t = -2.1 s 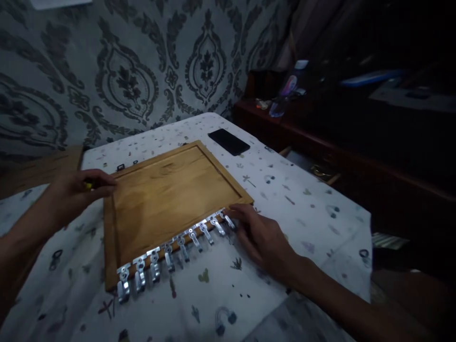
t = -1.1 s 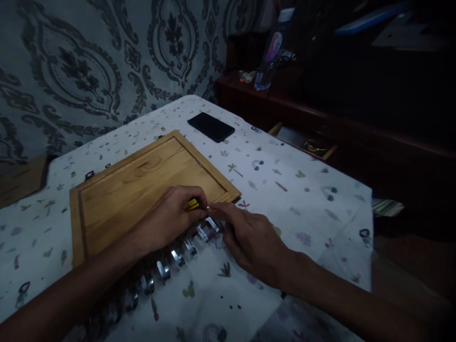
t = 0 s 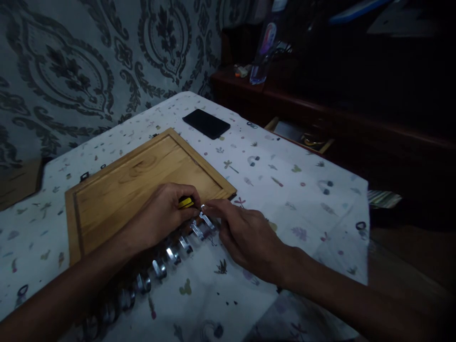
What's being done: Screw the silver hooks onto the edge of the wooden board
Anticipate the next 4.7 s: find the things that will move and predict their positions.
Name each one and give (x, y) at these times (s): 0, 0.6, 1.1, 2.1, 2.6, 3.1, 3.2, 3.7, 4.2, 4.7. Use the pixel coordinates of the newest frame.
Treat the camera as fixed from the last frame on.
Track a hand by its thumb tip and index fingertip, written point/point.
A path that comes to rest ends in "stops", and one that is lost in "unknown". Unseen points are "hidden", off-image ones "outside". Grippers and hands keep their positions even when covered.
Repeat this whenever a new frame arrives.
yellow and black screwdriver: (186, 202) (191, 206) (136, 204) hidden hidden hidden hidden (126, 211) hidden hidden
left hand: (199, 212)/(200, 213) (201, 212)/(200, 216) (161, 189)/(170, 190) (24, 218)/(17, 213) (45, 208)/(37, 202) (41, 209)/(46, 210) (53, 207)/(55, 210) (161, 214)/(160, 219) (192, 217)/(195, 220) (196, 217)/(199, 222)

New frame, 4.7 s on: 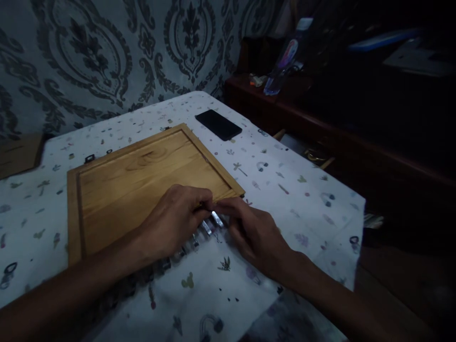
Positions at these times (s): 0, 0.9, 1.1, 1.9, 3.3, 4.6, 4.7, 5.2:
yellow and black screwdriver: hidden hidden hidden hidden (146, 226) (113, 327) (116, 326) (120, 336)
left hand: (206, 212)/(209, 217) (206, 209)/(208, 222) (207, 209)/(205, 222) (206, 211)/(211, 216) (211, 209)/(219, 218) (190, 293)/(211, 249) (191, 287)/(205, 240) (190, 303)/(212, 246)

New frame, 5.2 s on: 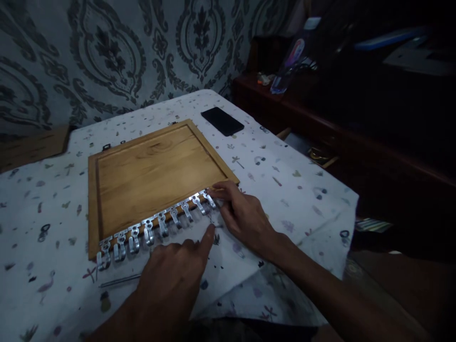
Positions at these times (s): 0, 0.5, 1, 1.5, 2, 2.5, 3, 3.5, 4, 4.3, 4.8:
yellow and black screwdriver: (127, 279) (160, 256) (176, 216) (189, 182) (194, 185) (191, 182) (189, 180) (165, 180) (139, 180) stops
left hand: (183, 266)/(207, 225) (212, 254)/(217, 251) (202, 212)/(209, 220) (200, 192)/(202, 193) (203, 196)/(204, 196) (205, 196)/(203, 193) (205, 189)/(200, 190) (197, 169)/(196, 175) (196, 196)/(197, 199) (190, 195)/(206, 197) (191, 194)/(205, 197)

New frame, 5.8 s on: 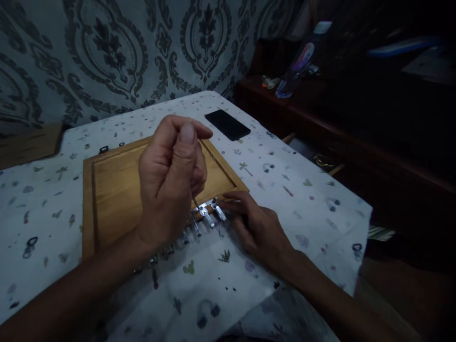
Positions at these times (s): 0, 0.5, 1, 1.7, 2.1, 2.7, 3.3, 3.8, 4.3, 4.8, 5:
yellow and black screwdriver: (195, 202) (200, 203) (209, 199) (222, 192) (235, 195) (234, 195) (229, 194) (225, 188) (230, 195) (225, 192) (220, 167)
left hand: (195, 119)/(209, 141) (205, 123)/(222, 144) (230, 133)/(244, 144) (224, 107)/(241, 98) (256, 114)/(257, 118) (255, 122)/(261, 122) (241, 119)/(241, 125) (244, 149)/(249, 131) (283, 108)/(255, 146) (272, 130)/(229, 167) (264, 161)/(227, 166)

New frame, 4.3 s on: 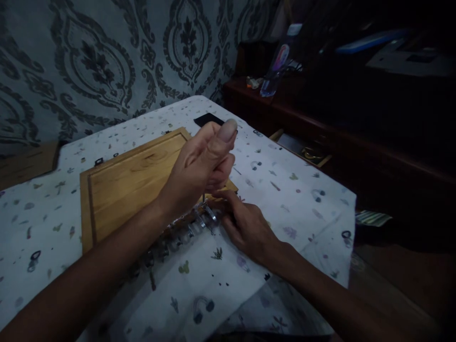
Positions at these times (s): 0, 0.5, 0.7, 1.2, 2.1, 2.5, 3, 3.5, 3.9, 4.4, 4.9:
yellow and black screwdriver: (204, 197) (200, 194) (194, 173) (195, 169) (213, 193) (214, 195) (215, 195) (209, 184) (205, 176) (204, 168) (208, 167)
left hand: (238, 121)/(222, 152) (231, 139)/(204, 172) (231, 165)/(199, 172) (207, 167)/(217, 148) (190, 119)/(211, 128) (208, 134)/(218, 139) (221, 142)/(223, 137) (224, 144)/(227, 144) (234, 160)/(218, 162) (216, 157)/(223, 150) (231, 153)/(230, 174)

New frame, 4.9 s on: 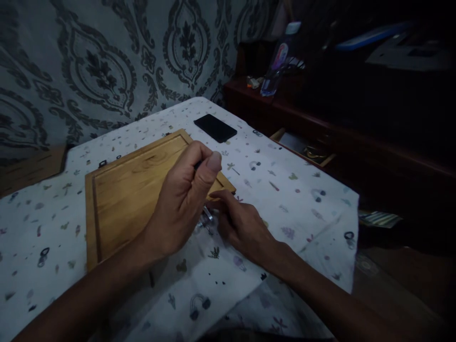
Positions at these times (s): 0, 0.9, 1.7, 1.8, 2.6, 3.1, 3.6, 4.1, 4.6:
yellow and black screwdriver: (197, 167) hidden (184, 171) (187, 171) (196, 176) (206, 189) (210, 190) (205, 196) (201, 195)
left hand: (218, 153)/(220, 174) (214, 186)/(228, 176) (190, 172)/(195, 150) (191, 173)/(194, 152) (199, 183)/(207, 163) (206, 143)/(214, 161) (211, 158)/(221, 150) (205, 156)/(211, 152) (207, 154)/(213, 151)
right hand: (221, 213)/(208, 200) (223, 213)/(208, 198) (223, 212)/(209, 199) (223, 213)/(209, 199) (224, 213)/(210, 199) (223, 212)/(209, 199) (221, 210)/(208, 199) (224, 214)/(208, 202) (215, 216)/(213, 208)

